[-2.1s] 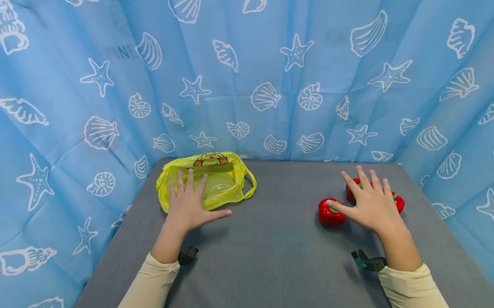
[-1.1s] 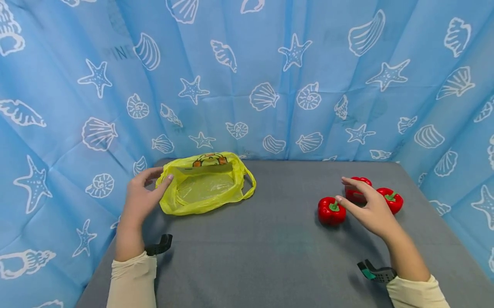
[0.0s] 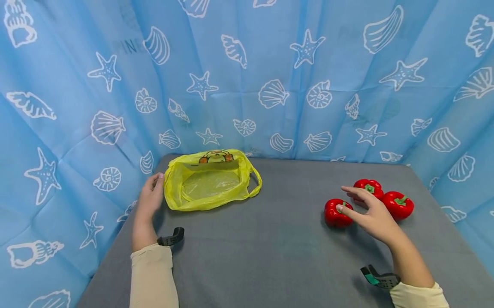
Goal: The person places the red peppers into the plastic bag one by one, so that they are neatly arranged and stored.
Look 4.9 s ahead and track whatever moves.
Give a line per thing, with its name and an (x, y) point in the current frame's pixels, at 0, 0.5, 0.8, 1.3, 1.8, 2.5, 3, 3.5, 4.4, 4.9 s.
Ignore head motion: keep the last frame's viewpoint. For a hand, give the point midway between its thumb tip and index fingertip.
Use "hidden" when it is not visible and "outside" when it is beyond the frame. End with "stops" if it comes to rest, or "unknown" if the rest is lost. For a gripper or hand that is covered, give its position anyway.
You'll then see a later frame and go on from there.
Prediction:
red bell pepper: (337, 213) (337, 213) (337, 213) (337, 213) (339, 213) (338, 213) (333, 212) (319, 205) (287, 192) (266, 186)
left hand: (165, 173) (170, 174) (170, 174) (171, 176) (172, 176) stops
right hand: (345, 199) (344, 204) (343, 207) (342, 211) (343, 211) (341, 210) (336, 209) (322, 202) (290, 190) (269, 184)

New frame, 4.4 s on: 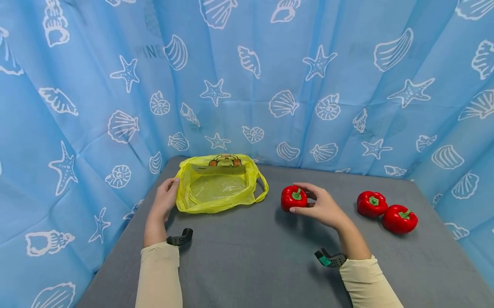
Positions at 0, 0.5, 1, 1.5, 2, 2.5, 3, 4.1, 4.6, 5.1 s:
red bell pepper: (294, 198) (274, 191) (248, 183) (219, 184) (203, 191) (199, 193) stops
right hand: (297, 196) (277, 189) (251, 180) (222, 183) (204, 189) (201, 193) (201, 192) (264, 191) (306, 195) (359, 193)

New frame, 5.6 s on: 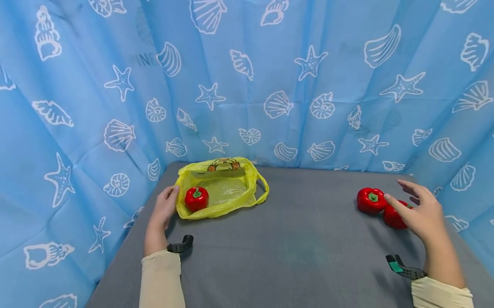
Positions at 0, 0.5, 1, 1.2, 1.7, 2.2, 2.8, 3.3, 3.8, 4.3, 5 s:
red bell pepper: (398, 215) (398, 215) (398, 215) (398, 215) (401, 214) (403, 214) (407, 209) (405, 203) (388, 198) (354, 188) (300, 181)
right hand: (398, 188) (410, 198) (409, 203) (407, 204) (404, 207) (405, 207) (410, 203) (406, 196) (388, 191) (353, 183) (300, 177)

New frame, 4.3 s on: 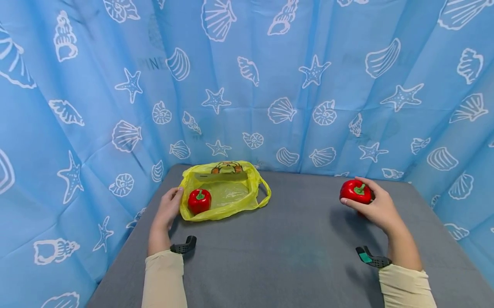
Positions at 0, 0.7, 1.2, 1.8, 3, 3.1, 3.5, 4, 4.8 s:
red bell pepper: (356, 192) (303, 184) (264, 180) (232, 187) (221, 195) stops
right hand: (354, 188) (302, 181) (262, 179) (231, 187) (220, 195) (220, 195) (220, 196) (225, 194) (280, 196)

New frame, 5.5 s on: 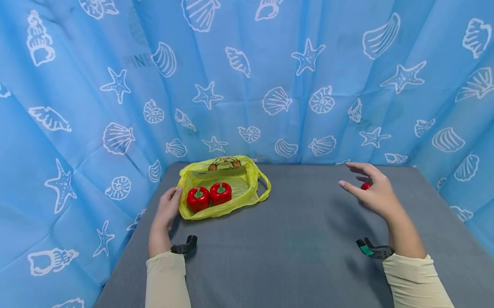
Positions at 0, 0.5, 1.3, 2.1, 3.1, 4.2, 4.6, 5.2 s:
red bell pepper: (368, 187) (368, 187) (368, 187) (375, 192) (371, 191) (299, 178) (272, 173) (244, 176)
right hand: (348, 174) (369, 173) (376, 183) (375, 187) (372, 186) (298, 175) (272, 171) (243, 175)

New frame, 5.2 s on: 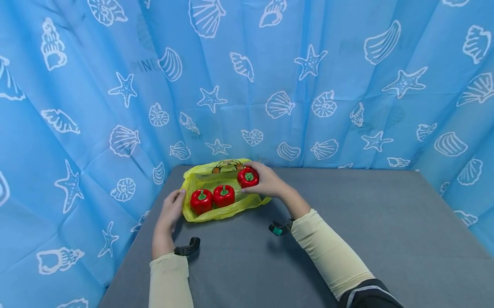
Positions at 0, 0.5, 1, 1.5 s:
red bell pepper: (248, 178) (244, 184) (243, 188) (243, 189)
right hand: (246, 178) (243, 184) (242, 188) (243, 189)

